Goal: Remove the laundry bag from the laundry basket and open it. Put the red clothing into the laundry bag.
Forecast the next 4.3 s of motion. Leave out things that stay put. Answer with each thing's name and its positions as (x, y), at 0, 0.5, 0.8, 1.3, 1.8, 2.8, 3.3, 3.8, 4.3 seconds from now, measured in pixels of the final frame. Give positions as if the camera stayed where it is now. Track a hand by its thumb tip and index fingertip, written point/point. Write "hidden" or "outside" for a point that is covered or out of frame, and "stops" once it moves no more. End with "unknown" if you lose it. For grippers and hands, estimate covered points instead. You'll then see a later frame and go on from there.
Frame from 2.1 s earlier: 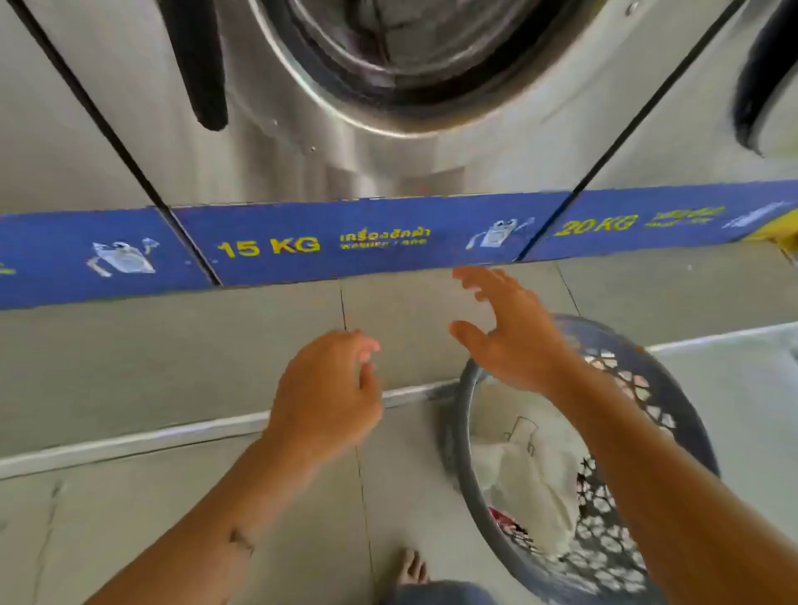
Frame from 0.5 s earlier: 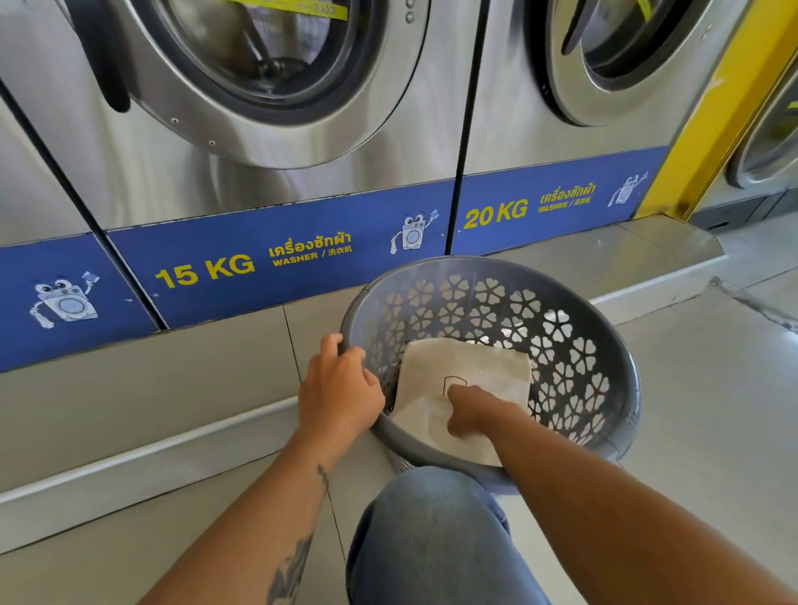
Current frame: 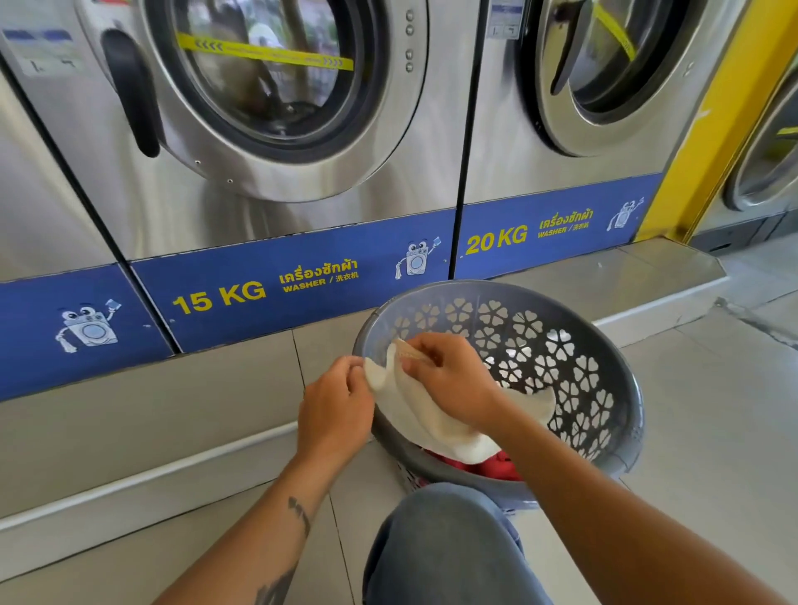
cream mesh laundry bag: (436, 418) (414, 415) (404, 406) (296, 383) (258, 439) (289, 460) (341, 454) (329, 453) (330, 443)
red clothing: (493, 465) (493, 465) (493, 465) (493, 465) (493, 465) (493, 465) (493, 465) (458, 426) (369, 354)
left hand: (353, 365)/(370, 371) (347, 361)/(352, 345) (353, 382)/(343, 346) (175, 322)/(195, 314) (144, 407)/(176, 394) (260, 404)/(292, 372) (314, 383)/(332, 356) (307, 381)/(325, 356) (296, 382)/(319, 350)
right hand: (406, 360)/(405, 370) (407, 369)/(396, 377) (383, 401)/(368, 405) (339, 377)/(325, 332) (256, 452)/(234, 426) (394, 362)/(368, 356) (452, 432)/(431, 395) (450, 439)/(447, 419) (402, 310)/(385, 295)

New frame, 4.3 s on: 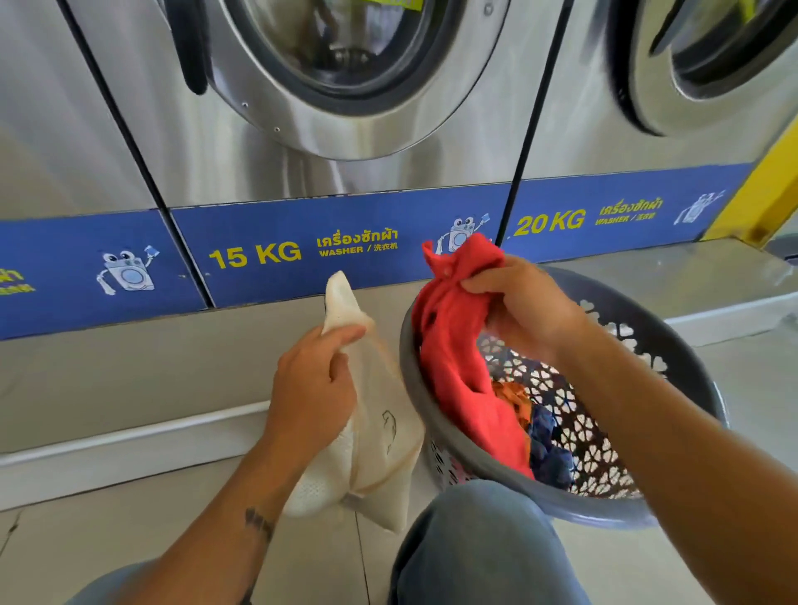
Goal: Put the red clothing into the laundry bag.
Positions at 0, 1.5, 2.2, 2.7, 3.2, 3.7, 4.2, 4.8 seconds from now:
cream mesh laundry bag: (364, 424) (324, 443) (337, 448) (328, 455) (337, 457) (326, 450) (333, 444) (329, 443)
red clothing: (459, 349) (236, 432) (236, 432) (343, 457) (309, 450) (269, 419) (231, 425) (303, 430)
left hand: (333, 355)/(361, 324) (296, 364)/(328, 330) (311, 361)/(341, 330) (308, 364)/(337, 335) (319, 370)/(348, 341) (313, 350)/(338, 320) (322, 357)/(347, 325) (318, 356)/(340, 322)
right hand: (458, 291)/(442, 272) (387, 376)/(364, 342) (400, 390)/(385, 339) (429, 391)/(424, 335) (416, 384)/(427, 349) (406, 395)/(398, 326) (399, 389)/(388, 349) (418, 404)/(404, 368)

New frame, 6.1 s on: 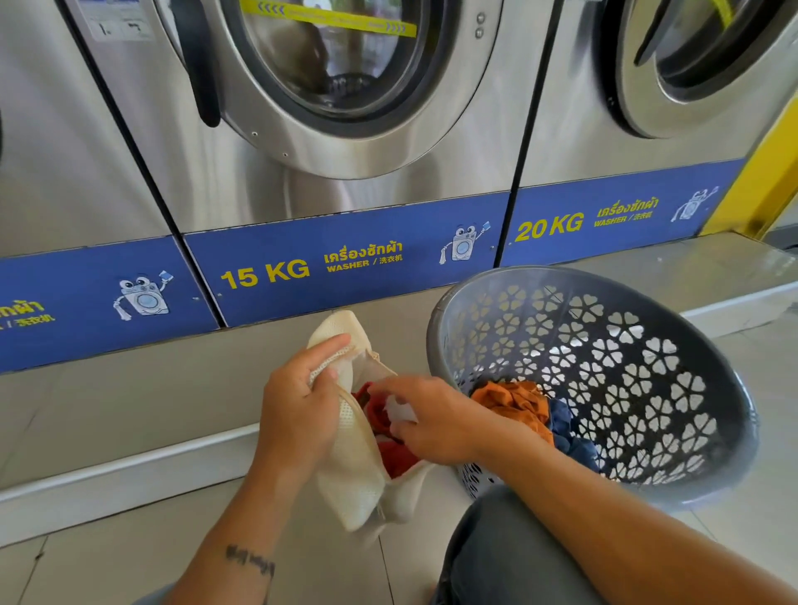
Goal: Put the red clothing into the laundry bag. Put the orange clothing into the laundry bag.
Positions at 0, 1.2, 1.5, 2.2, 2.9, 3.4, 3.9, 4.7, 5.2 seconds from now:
cream mesh laundry bag: (358, 443) (395, 445) (404, 431) (372, 435) (386, 438) (358, 451) (362, 447) (366, 457) (338, 453)
red clothing: (389, 434) (420, 440) (430, 430) (390, 392) hidden hidden hidden hidden hidden
orange clothing: (515, 405) (522, 441) (503, 389) (462, 393) (432, 403) (432, 413) (435, 386) (422, 432) (373, 441)
left hand: (328, 366)/(350, 331) (377, 377)/(391, 355) (381, 364)/(399, 336) (357, 341)/(378, 305) (365, 342)/(384, 305) (340, 355)/(357, 317) (353, 341)/(366, 305) (350, 351)/(370, 313) (321, 346)/(337, 306)
right hand: (396, 423)/(368, 393) (502, 444)/(490, 433) (499, 362)/(497, 369) (412, 449)/(405, 430) (445, 391)/(442, 359) (455, 413)/(458, 374) (403, 441)/(381, 409) (439, 397)/(436, 389) (382, 473)/(351, 399)

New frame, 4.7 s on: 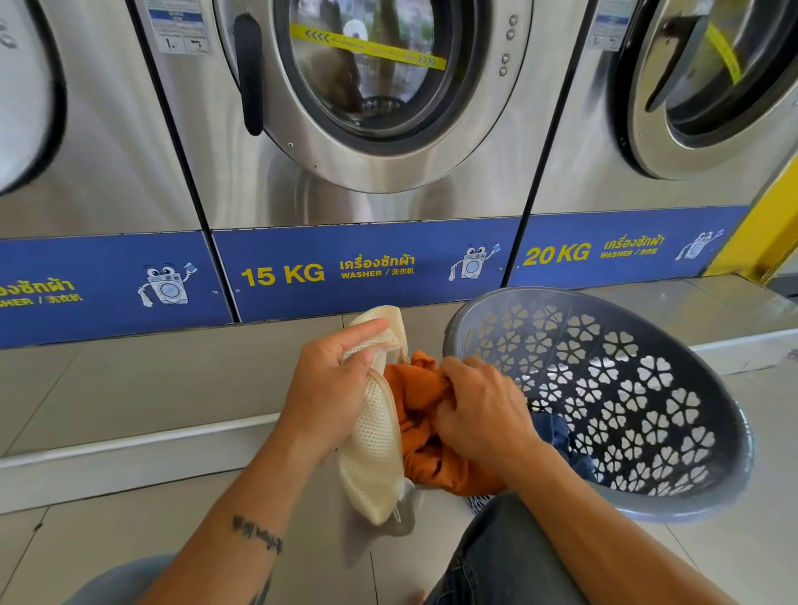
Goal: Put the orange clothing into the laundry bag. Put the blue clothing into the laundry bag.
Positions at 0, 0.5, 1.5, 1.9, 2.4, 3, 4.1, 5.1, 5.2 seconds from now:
cream mesh laundry bag: (374, 443) (350, 434) (364, 453) (408, 483) (420, 449) (420, 449) (383, 421) (391, 436) (381, 437)
orange clothing: (426, 424) (380, 428) (388, 432) (437, 467) (452, 445) (448, 439) hidden hidden hidden
blue clothing: (559, 440) (559, 440) (559, 440) (559, 440) (559, 440) (543, 450) (528, 392) (460, 388) (454, 408)
left hand: (367, 345)/(388, 312) (343, 336)/(361, 302) (335, 352)/(363, 320) (384, 403)/(408, 378) (406, 379)/(410, 355) (402, 402)/(405, 375) (384, 322)/(392, 280) (395, 347)/(411, 309) (393, 347)/(410, 308)
right hand: (443, 398)/(441, 390) (385, 464)/(361, 394) (390, 472)/(384, 394) (478, 381)/(456, 356) (522, 432)/(498, 397) (533, 479)/(524, 443) (421, 393)/(411, 390) (442, 410)/(428, 368) (422, 427)/(394, 402)

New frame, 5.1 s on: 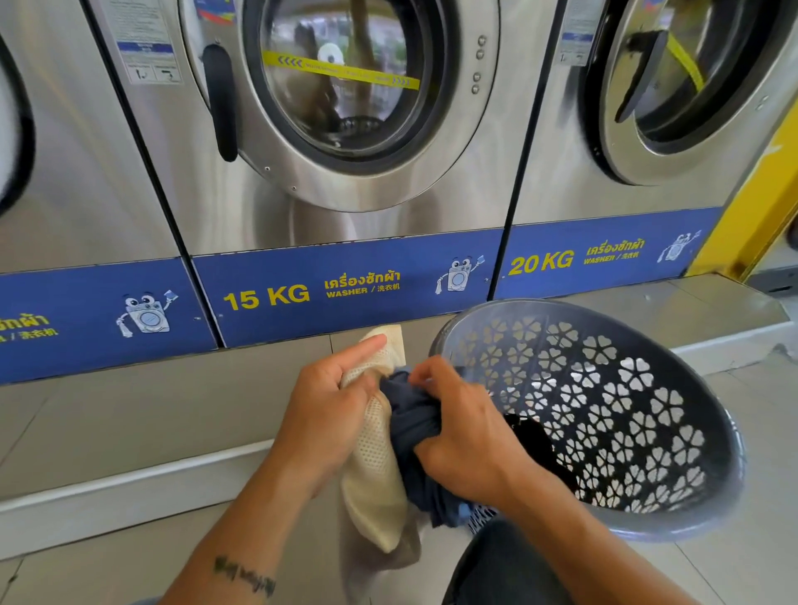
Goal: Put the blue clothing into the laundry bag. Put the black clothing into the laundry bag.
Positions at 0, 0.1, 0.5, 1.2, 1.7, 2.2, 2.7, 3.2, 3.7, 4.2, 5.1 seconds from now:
cream mesh laundry bag: (374, 468) (364, 470) (335, 476) (326, 496) (339, 484) (359, 520) (330, 490) (392, 500) (420, 487) (407, 468) (399, 511)
blue clothing: (418, 443) (418, 458) (376, 468) (344, 477) (371, 454) (396, 499) (369, 471) (454, 469) (474, 432) (441, 404) (455, 457)
black clothing: (539, 447) (539, 447) (539, 447) (539, 447) (539, 447) (539, 447) (539, 447) (539, 447) (539, 447) (512, 454) (522, 421)
left hand: (375, 373)/(390, 334) (374, 374)/(388, 333) (325, 377)/(340, 337) (328, 402)/(347, 361) (305, 390)/(325, 348) (335, 436)/(360, 399) (314, 405)/(338, 366) (342, 404)/(363, 367) (386, 410)/(399, 383) (391, 401)/(396, 386) (364, 436)/(380, 414)
right hand: (427, 436)/(410, 392) (408, 454)/(378, 430) (384, 466)/(376, 401) (371, 482)/(332, 448) (386, 468)/(382, 436) (424, 495)/(406, 472) (403, 515)/(363, 489) (531, 399)/(497, 362) (527, 471)/(503, 429) (498, 517)/(471, 459) (530, 414)/(507, 406)

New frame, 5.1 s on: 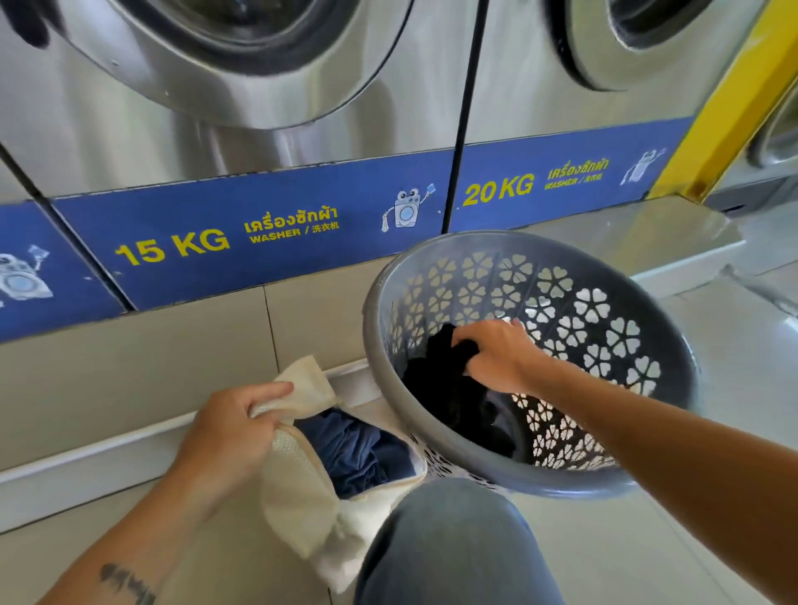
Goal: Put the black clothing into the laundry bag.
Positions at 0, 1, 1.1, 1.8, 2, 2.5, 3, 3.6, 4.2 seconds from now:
cream mesh laundry bag: (322, 493) (274, 541) (272, 542) (268, 539) (275, 536) (199, 572) (193, 560) (198, 566) (216, 545)
blue clothing: (355, 453) (290, 496) (292, 496) (259, 458) (310, 489) hidden hidden hidden hidden
black clothing: (455, 387) (355, 418) (343, 402) (299, 435) (221, 452) (273, 531) (265, 538) (236, 542) (269, 483)
left hand: (277, 412)/(297, 383) (200, 457)/(219, 409) (199, 451)/(217, 405) (209, 446)/(228, 402) (204, 449)/(220, 404) (166, 478)/(177, 429) (136, 506)/(171, 440) (159, 493)/(191, 436) (149, 503)/(195, 452)
right hand: (476, 365)/(452, 357) (277, 427)/(262, 404) (276, 453)/(275, 433) (377, 384)/(364, 345) (320, 379)/(316, 333) (235, 518)/(215, 505) (234, 519)/(222, 482) (257, 477)/(247, 445) (262, 509)/(277, 473)

